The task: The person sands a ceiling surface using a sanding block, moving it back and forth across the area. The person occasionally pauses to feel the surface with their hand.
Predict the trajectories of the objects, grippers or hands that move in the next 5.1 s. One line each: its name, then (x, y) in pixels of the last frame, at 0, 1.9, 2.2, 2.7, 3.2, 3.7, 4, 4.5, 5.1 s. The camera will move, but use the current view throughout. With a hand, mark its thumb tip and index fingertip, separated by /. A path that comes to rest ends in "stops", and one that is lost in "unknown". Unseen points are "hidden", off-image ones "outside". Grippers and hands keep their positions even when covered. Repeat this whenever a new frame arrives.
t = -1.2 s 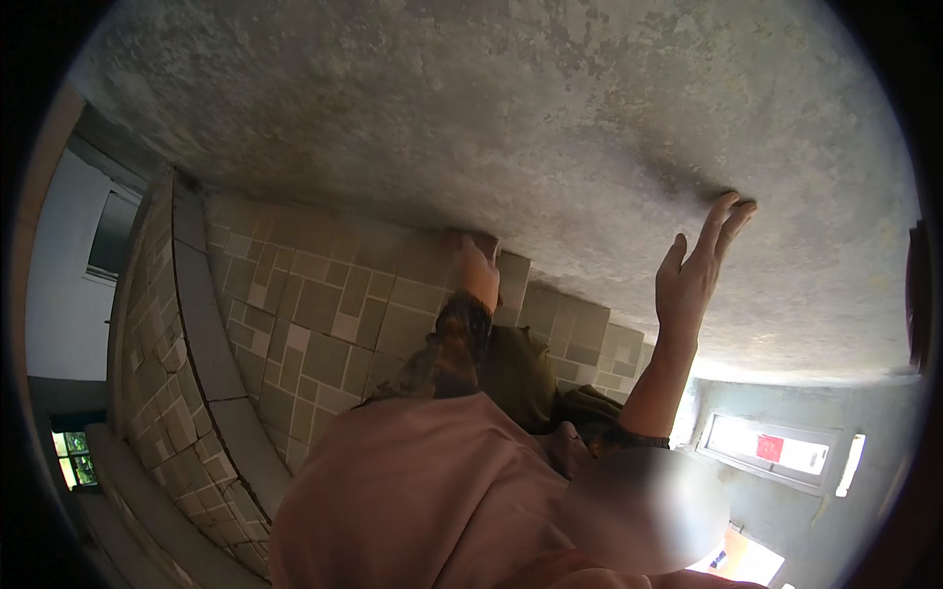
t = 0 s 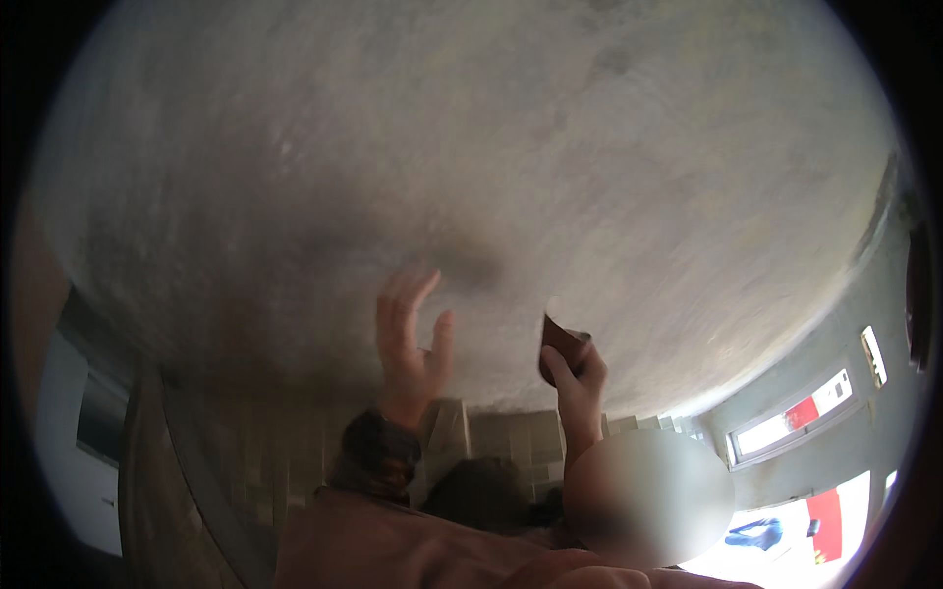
reddish-brown sandpaper sheet: (561, 349) (362, 7) outside outside outside (436, 19) (502, 141) (488, 166) (473, 172)
left hand: (444, 315)/(432, 277) (494, 214)/(466, 164) (492, 211)/(464, 159) (496, 211)/(465, 158) (494, 209)/(464, 157) (484, 206)/(453, 147) (380, 93)/(340, 37) (374, 89)/(335, 37) unknown
right hand: (546, 347)/(547, 333) (363, 27)/(333, 4) (341, 12)/outside outside outside (438, 45)/(401, 13) (480, 176)/(459, 124) (459, 200)/(453, 156) (451, 193)/(446, 152)

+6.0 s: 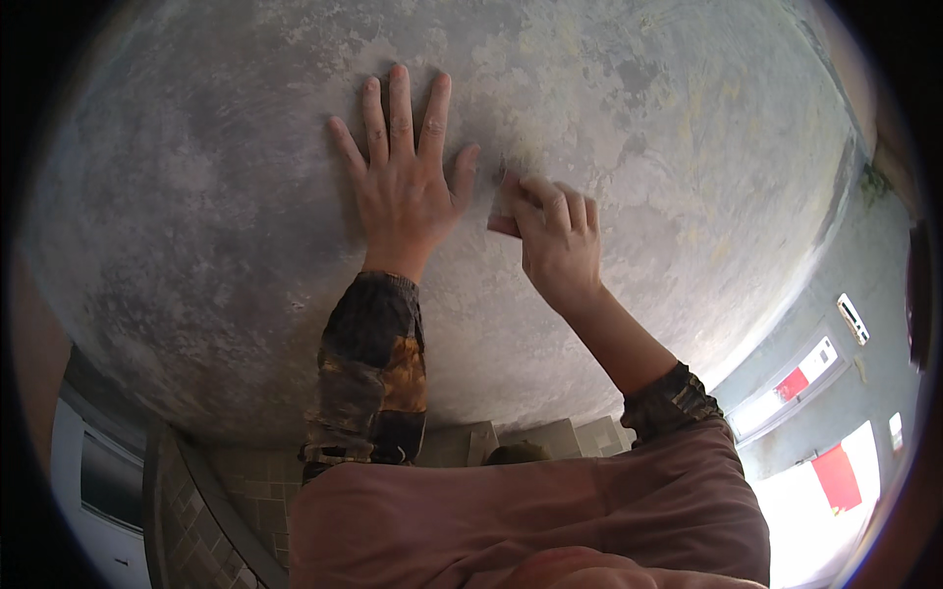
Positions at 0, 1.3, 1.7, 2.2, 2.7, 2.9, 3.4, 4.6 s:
reddish-brown sandpaper sheet: (511, 203) (508, 192) (506, 198) (507, 215) (504, 193) (510, 212) (547, 214) (526, 169)
right hand: (499, 215)/(509, 190) (500, 211)/(506, 180) (496, 214)/(504, 184) (491, 218)/(501, 192) (497, 213)/(506, 188) (496, 214)/(506, 185) (538, 228)/(539, 198) (517, 187)/(525, 158)

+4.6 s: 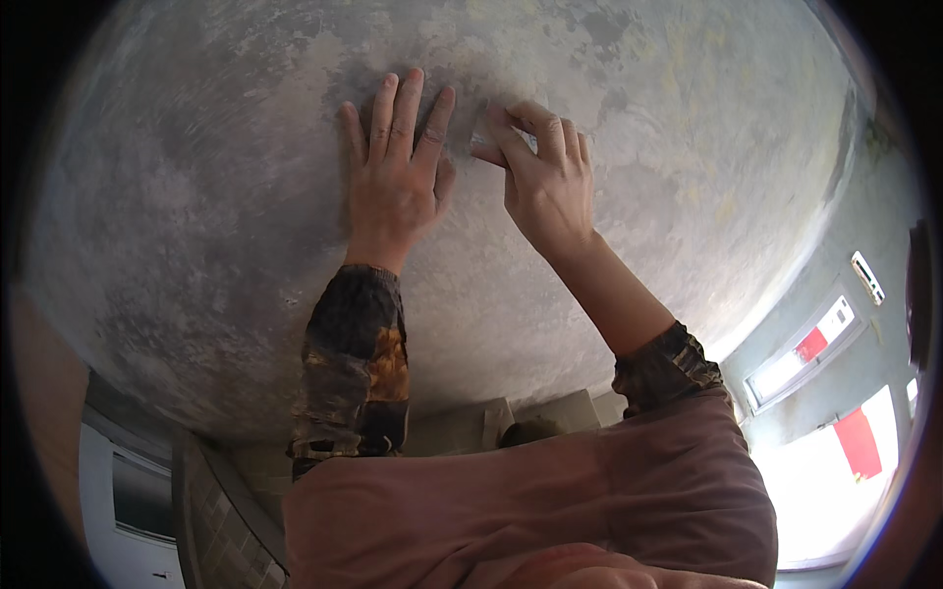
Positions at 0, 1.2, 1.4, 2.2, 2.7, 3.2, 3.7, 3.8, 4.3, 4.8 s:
reddish-brown sandpaper sheet: (498, 137) (485, 119) (504, 153) (520, 166) (522, 180) (516, 182) (510, 179) (521, 200) (518, 189) (511, 177)
left hand: (434, 150)/(459, 91) (424, 141)/(427, 78) stops
right hand: (492, 157)/(495, 126) (490, 140)/(487, 107) (501, 165)/(496, 131) (512, 184)/(515, 148) (512, 198)/(517, 162) (507, 197)/(510, 164) (500, 193)/(504, 159) (505, 203)/(509, 169) (503, 192)/(505, 158) (501, 180)/(501, 151)

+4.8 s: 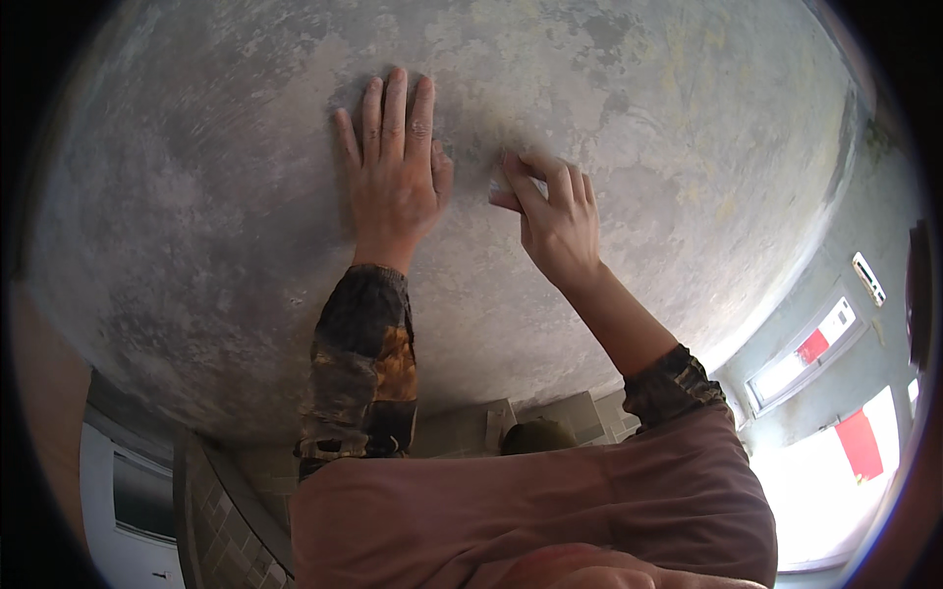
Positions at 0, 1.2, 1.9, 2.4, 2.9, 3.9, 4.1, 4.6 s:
reddish-brown sandpaper sheet: (513, 183) (476, 202) (520, 272) (539, 324) (517, 333) (512, 354) (522, 349) (533, 357)
left hand: (431, 143)/(432, 81) (409, 176)/(405, 121) (419, 187)/(411, 139) (503, 364)/(492, 325) (507, 371)/(486, 330) (492, 369)/(485, 346) (496, 367)/(493, 347) (508, 357)/(509, 339)
right hand: (502, 186)/(503, 157) (458, 213)/(459, 177) (516, 264)/(493, 245) (540, 320)/(514, 285) (520, 351)/(508, 316) (506, 392)/(518, 345) (516, 387)/(528, 332) (520, 395)/(524, 361)

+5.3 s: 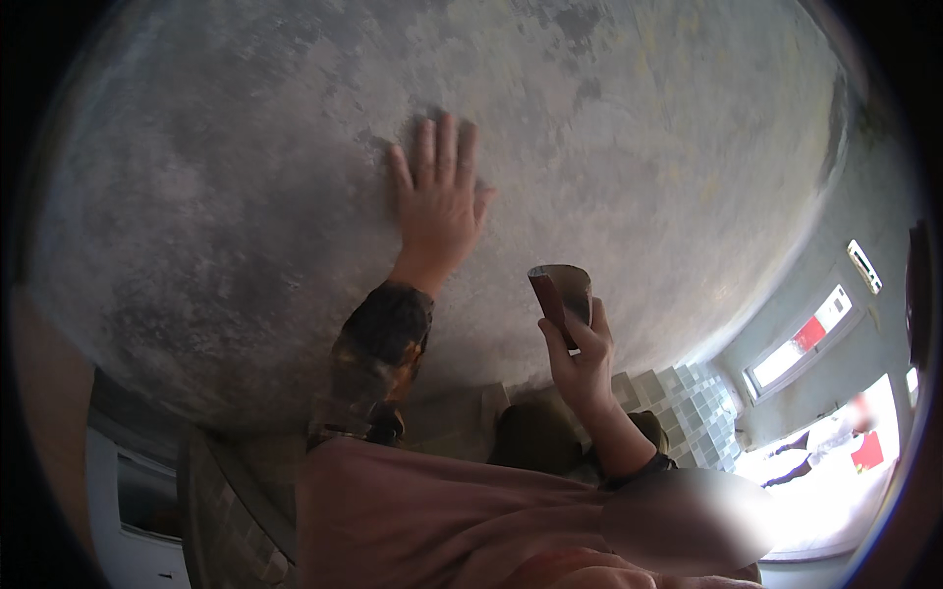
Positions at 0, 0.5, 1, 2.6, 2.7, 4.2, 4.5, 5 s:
reddish-brown sandpaper sheet: (563, 299) (584, 183) (451, 41) hidden hidden hidden outside hidden
left hand: (492, 191)/(475, 131) (482, 60)/outside (327, 4)/outside (277, 55)/(244, 19) (278, 56)/(240, 21) unknown
right hand: (546, 324)/(550, 304) (564, 209)/(569, 184) (459, 69)/(455, 55) outside outside outside outside outside

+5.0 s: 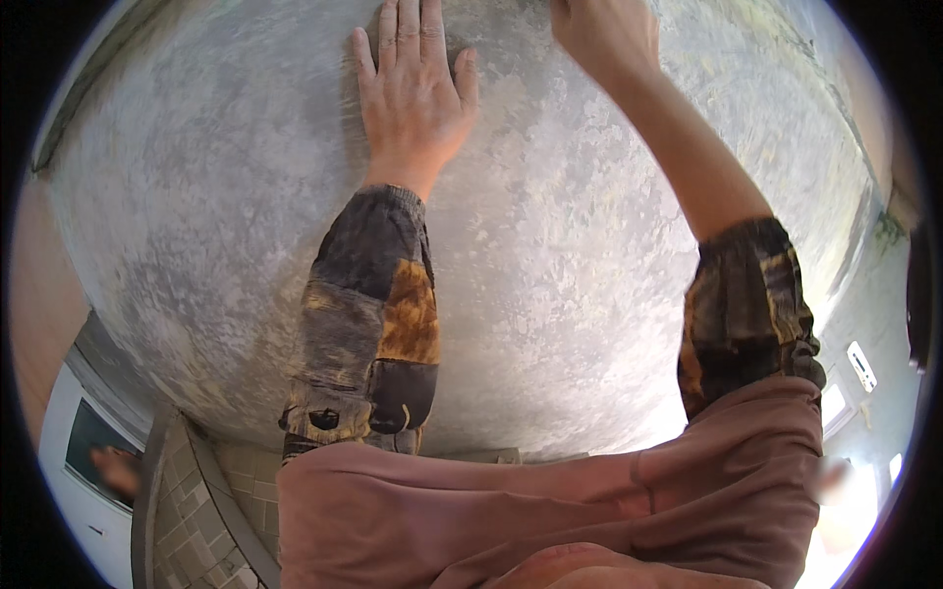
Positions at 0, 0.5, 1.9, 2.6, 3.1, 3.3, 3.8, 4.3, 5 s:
reddish-brown sandpaper sheet: hidden hidden (605, 25) (568, 11) (484, 49) (503, 23) (486, 24) hidden hidden
left hand: (470, 51)/outside (464, 54)/outside (469, 56)/outside (457, 60)/outside (444, 103)/(393, 52) (435, 122)/(388, 71) (438, 128)/(387, 77) (433, 131)/(381, 80) (429, 132)/(378, 79)
right hand: (558, 2)/outside (580, 20)/(566, 12) (592, 61)/(582, 51) (560, 44)/(544, 29) (507, 62)/(473, 38) (521, 50)/(495, 28) (504, 52)/(474, 22) (523, 45)/(496, 23) (566, 39)/(550, 28)

